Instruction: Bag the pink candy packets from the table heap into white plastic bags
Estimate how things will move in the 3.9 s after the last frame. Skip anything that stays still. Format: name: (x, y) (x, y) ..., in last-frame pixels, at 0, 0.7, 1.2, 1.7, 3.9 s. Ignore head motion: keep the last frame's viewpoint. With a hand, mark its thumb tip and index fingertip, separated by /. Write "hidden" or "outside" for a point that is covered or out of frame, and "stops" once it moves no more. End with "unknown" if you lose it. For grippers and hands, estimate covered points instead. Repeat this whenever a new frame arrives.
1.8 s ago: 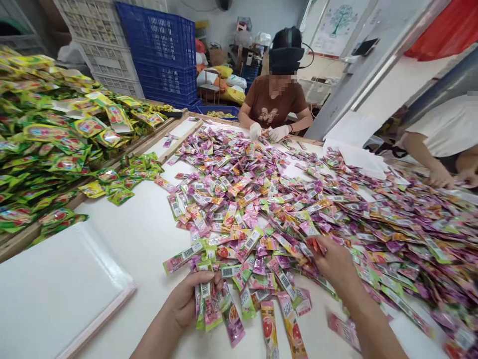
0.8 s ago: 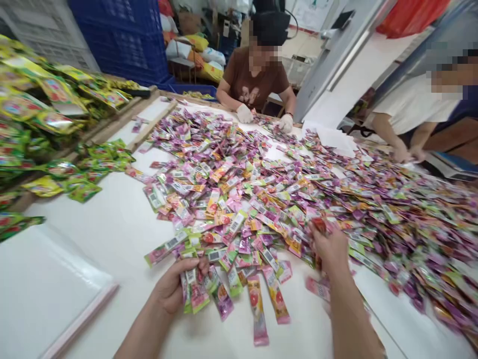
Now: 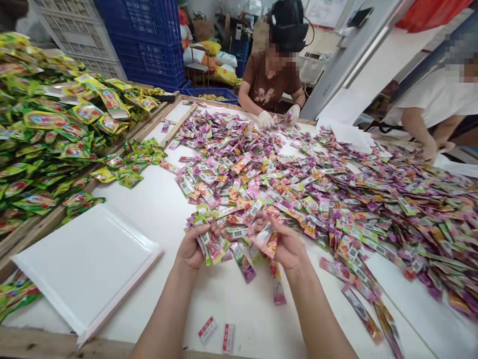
bunch of pink, purple and green candy packets: (211, 244) (177, 228) (184, 227) (196, 229) hidden
handful of red candy packets: (267, 234) (322, 276) (229, 274) (322, 239) (450, 272)
left hand: (208, 227)/(209, 227) (172, 220)/(171, 214) (179, 217)/(178, 214) (193, 217)/(192, 213) unknown
right hand: (274, 217)/(267, 215) (305, 267)/(315, 285) (225, 280)/(224, 253) (312, 233)/(318, 233) (423, 265)/(412, 264)

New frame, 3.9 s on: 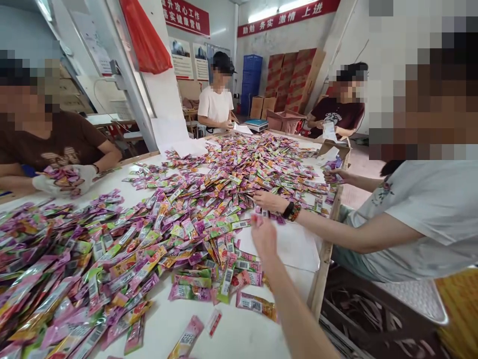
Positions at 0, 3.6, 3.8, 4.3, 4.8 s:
handful of red candy packets: (258, 216) (116, 348) (205, 357) (184, 252) (212, 236)
right hand: (246, 227)/(247, 228) outside/(122, 334) (212, 356)/(205, 355) (197, 264)/(182, 249) (203, 247)/(209, 245)

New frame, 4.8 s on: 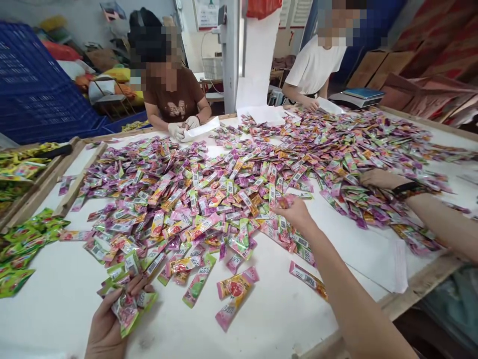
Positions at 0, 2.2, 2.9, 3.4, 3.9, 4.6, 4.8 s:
bunch of pink, purple and green candy packets: (131, 296) hidden outside outside outside outside outside
handful of red candy packets: (284, 204) (270, 239) (190, 358) outside hidden hidden hidden
right hand: (274, 210)/(279, 210) (260, 236)/(259, 229) outside/(176, 354) outside/(165, 357) outside/(175, 348) (259, 333)/(252, 332) outside

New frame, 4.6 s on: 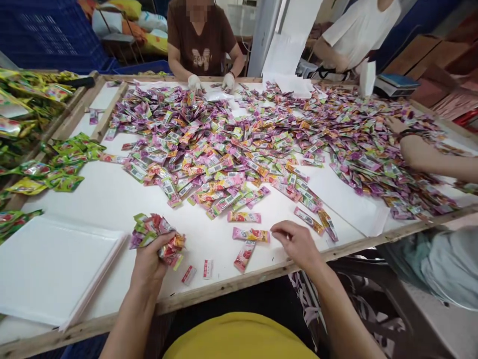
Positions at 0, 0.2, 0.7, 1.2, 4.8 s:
bunch of pink, purple and green candy packets: (158, 237) (159, 239) (153, 240) (155, 239) (269, 198)
pink and orange candy packet: (251, 234) (251, 234) (241, 233) (231, 192) hidden
right hand: (273, 232)/(268, 232) (246, 254)/(238, 257) (251, 239)/(238, 230) (237, 198)/(231, 185) (263, 204)/(264, 202)

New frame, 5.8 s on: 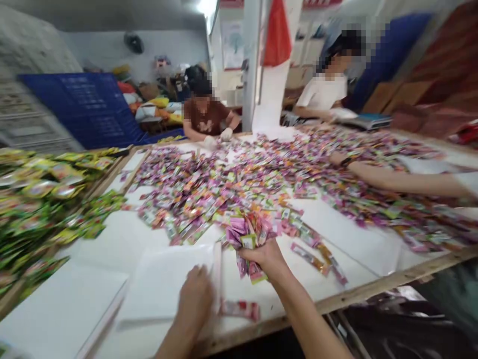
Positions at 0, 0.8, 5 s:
bunch of pink, purple and green candy packets: (251, 242) (204, 279) hidden
white padded plastic bag: (172, 282) (158, 288) (180, 268)
left hand: (202, 283)/(209, 275) (186, 265)/(191, 267) (189, 315)/(178, 282)
right hand: (239, 254)/(240, 242) (215, 280)/(205, 260) unknown

